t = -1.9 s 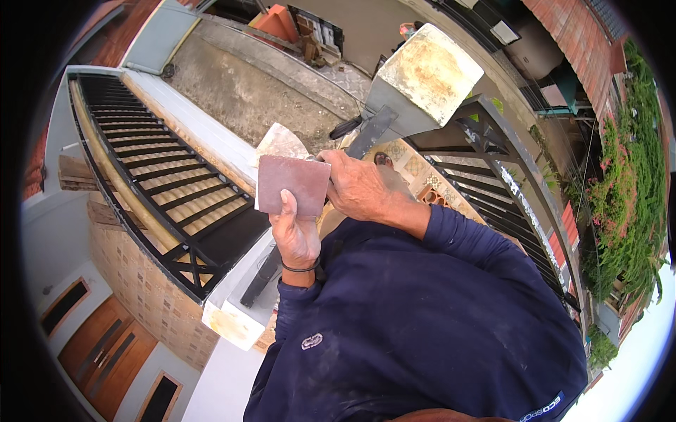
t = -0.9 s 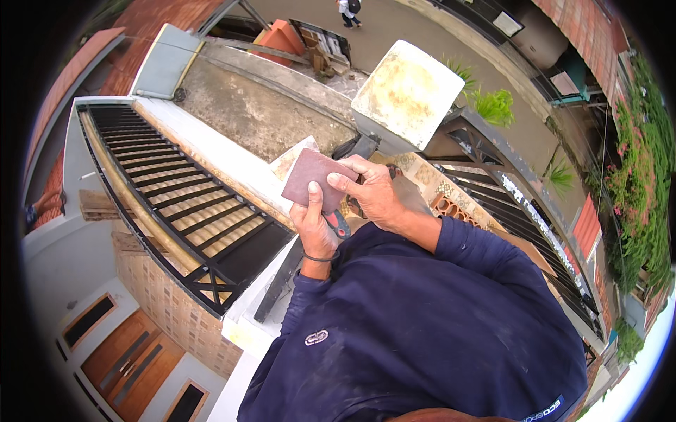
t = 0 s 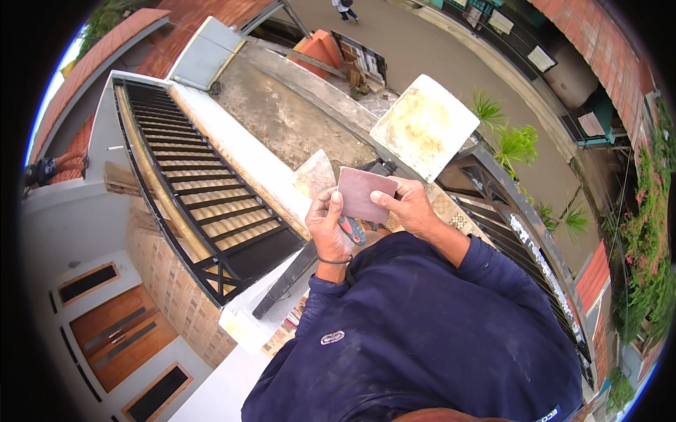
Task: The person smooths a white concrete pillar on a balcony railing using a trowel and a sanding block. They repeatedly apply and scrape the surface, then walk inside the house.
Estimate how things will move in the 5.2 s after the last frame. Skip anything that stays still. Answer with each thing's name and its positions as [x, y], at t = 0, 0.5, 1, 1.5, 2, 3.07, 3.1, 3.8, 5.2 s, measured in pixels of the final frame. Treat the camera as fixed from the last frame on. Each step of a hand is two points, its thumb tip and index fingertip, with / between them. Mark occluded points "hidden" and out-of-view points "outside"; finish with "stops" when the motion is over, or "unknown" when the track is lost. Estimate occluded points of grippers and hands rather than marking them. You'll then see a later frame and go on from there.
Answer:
reddish-brown folded sandpaper: [364, 194] [366, 189] [364, 183] [369, 192] [373, 208] [371, 201] [370, 201] [410, 192] [437, 160]
metal putty knife with grey and red handle: [320, 181] [324, 173] [322, 172] [327, 170] [336, 169] [331, 177] [330, 176] [325, 176] [336, 171]
left hand: [336, 193]/[338, 188] [336, 185]/[342, 184] [337, 182]/[341, 182] [346, 179]/[348, 181] [356, 187]/[357, 188] [349, 190]/[354, 193] [347, 190]/[353, 192] [342, 186]/[341, 183] [344, 180]/[331, 187]
right hand: [372, 198]/[368, 191] [388, 186]/[370, 183] [383, 178]/[371, 176] [381, 180]/[378, 184] [375, 186]/[374, 189] [376, 191]/[374, 192] [375, 192]/[373, 192] [416, 200]/[404, 184] [432, 157]/[449, 142]

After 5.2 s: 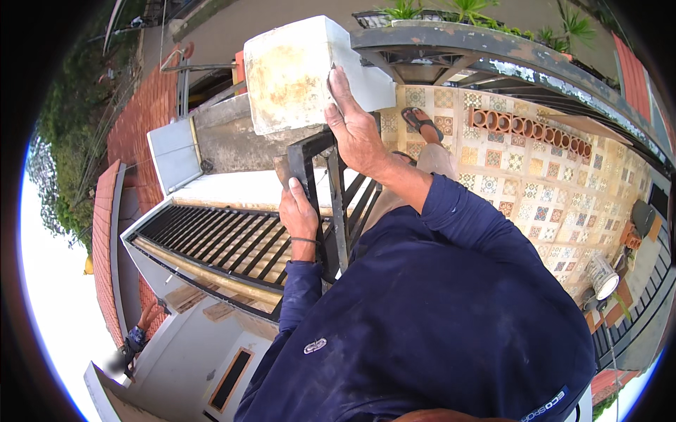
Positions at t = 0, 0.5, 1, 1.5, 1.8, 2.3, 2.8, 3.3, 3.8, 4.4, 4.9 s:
reddish-brown folded sandpaper: [333, 90] [327, 51] [333, 80] [336, 90] [334, 92] [327, 66] [320, 37] [327, 81] [331, 97] [339, 88] [341, 89]
metal putty knife with grey and red handle: [284, 174] [284, 174] [283, 173] [270, 130] [267, 95] [267, 96] [267, 94] [268, 94] [267, 94] [275, 56] [300, 49]
left hand: [291, 179]/[298, 187] [293, 178]/[302, 193] [294, 179]/[300, 188] [292, 144]/[292, 131] [295, 111]/[289, 100] [295, 114]/[288, 104] [291, 110]/[286, 104] [292, 110]/[286, 102] [292, 110]/[286, 103] [280, 93]/[282, 69] [281, 86]/[292, 41]
right hand: [319, 96]/[331, 61] [321, 83]/[333, 50] [320, 87]/[336, 51] [321, 96]/[337, 63] [321, 98]/[339, 61] [314, 79]/[335, 43] [311, 62]/[333, 29] [311, 89]/[332, 48] [319, 114]/[338, 72] [328, 99]/[343, 65] [331, 105]/[343, 67]

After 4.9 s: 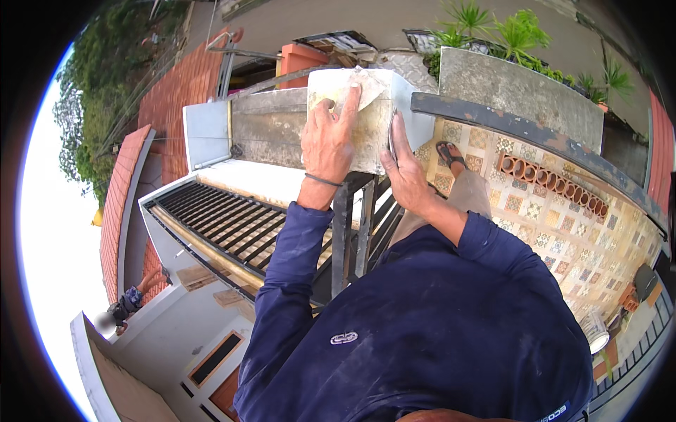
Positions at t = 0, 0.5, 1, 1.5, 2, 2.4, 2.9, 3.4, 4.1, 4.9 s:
reddish-brown folded sandpaper: [392, 137] [391, 139] [391, 140] [398, 145] [407, 153] [336, 194] [277, 189] [257, 197] [300, 147] [300, 148]
metal putty knife with grey and red handle: [362, 93] [359, 83] [364, 96] [333, 92] [301, 140] [311, 174] [320, 211] [355, 134] [398, 68] [388, 65]
left hand: [338, 122]/[357, 85] [340, 114]/[347, 81] [336, 125]/[342, 90] [322, 116]/[320, 88] [316, 147]/[268, 131] [328, 201]/[342, 185] [281, 212]/[298, 195] [261, 216]/[271, 196] [292, 160]/[299, 151] [290, 159]/[303, 151]

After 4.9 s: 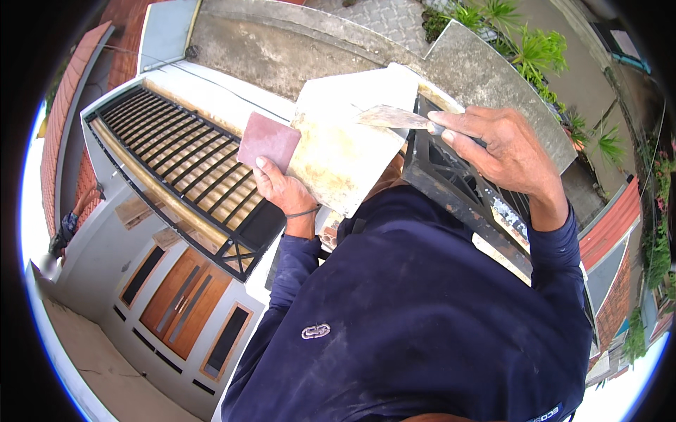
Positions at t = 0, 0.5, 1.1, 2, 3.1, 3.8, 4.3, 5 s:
metal putty knife with grey and red handle: [410, 120] [364, 90] [360, 89] [435, 132] [437, 140] [417, 120] [404, 87] [416, 98]
left hand: [257, 159]/[270, 142] [257, 158]/[269, 143] [261, 157]/[274, 146] [263, 158]/[270, 152] [254, 155]/[262, 154] [256, 152]/[273, 151] [258, 151]/[274, 151] [260, 147]/[278, 145]
right hand: [441, 131]/[428, 113] [416, 107]/[398, 91] [406, 98]/[388, 82] [477, 148]/[458, 126] [469, 155]/[452, 139] [458, 138]/[439, 124] [433, 122]/[431, 102] [433, 142]/[429, 123]

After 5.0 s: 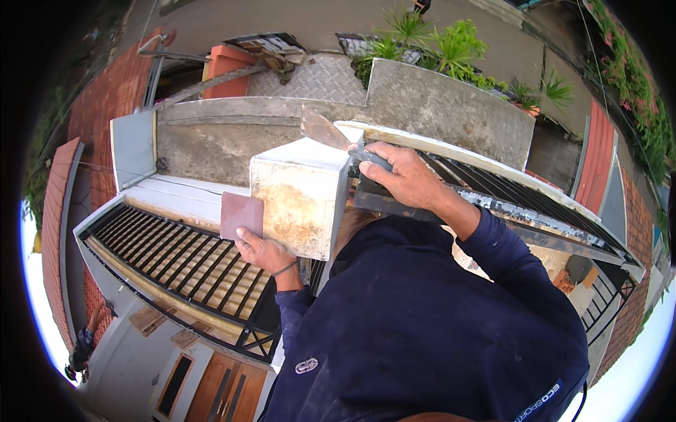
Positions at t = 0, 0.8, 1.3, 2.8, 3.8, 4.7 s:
metal putty knife with grey and red handle: [336, 138] [340, 139] [354, 134] [349, 141] stops

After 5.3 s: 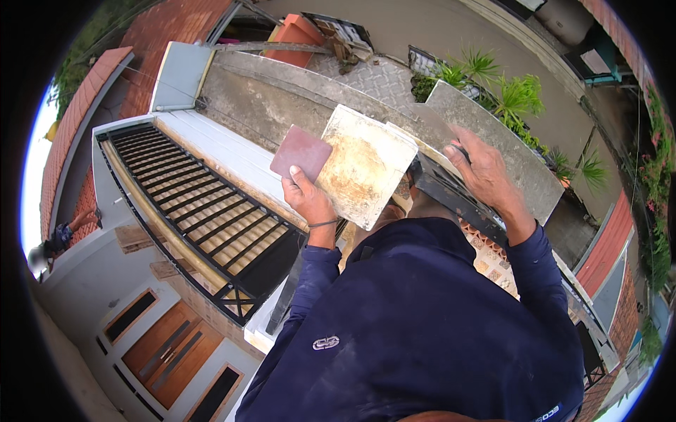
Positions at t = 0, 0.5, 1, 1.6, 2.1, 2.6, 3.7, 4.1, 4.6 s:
reddish-brown folded sandpaper: [301, 154] [298, 163] [298, 168] stops
metal putty knife with grey and red handle: [438, 129] [435, 155] [431, 160] [423, 159] [407, 147] [419, 156] [381, 133] [359, 117] [368, 128]
left hand: [293, 166]/[304, 164] [290, 173]/[304, 179] [288, 177]/[301, 182] [288, 178]/[300, 187] [288, 177]/[301, 190] [288, 180]/[301, 187] [290, 183]/[294, 179] stops
right hand: [451, 150]/[446, 126] [463, 165]/[445, 146] [463, 164]/[441, 146] [461, 166]/[436, 145] [451, 160]/[425, 137] [454, 161]/[431, 144] [424, 141]/[401, 121] [402, 127]/[381, 106] [408, 136]/[392, 120]

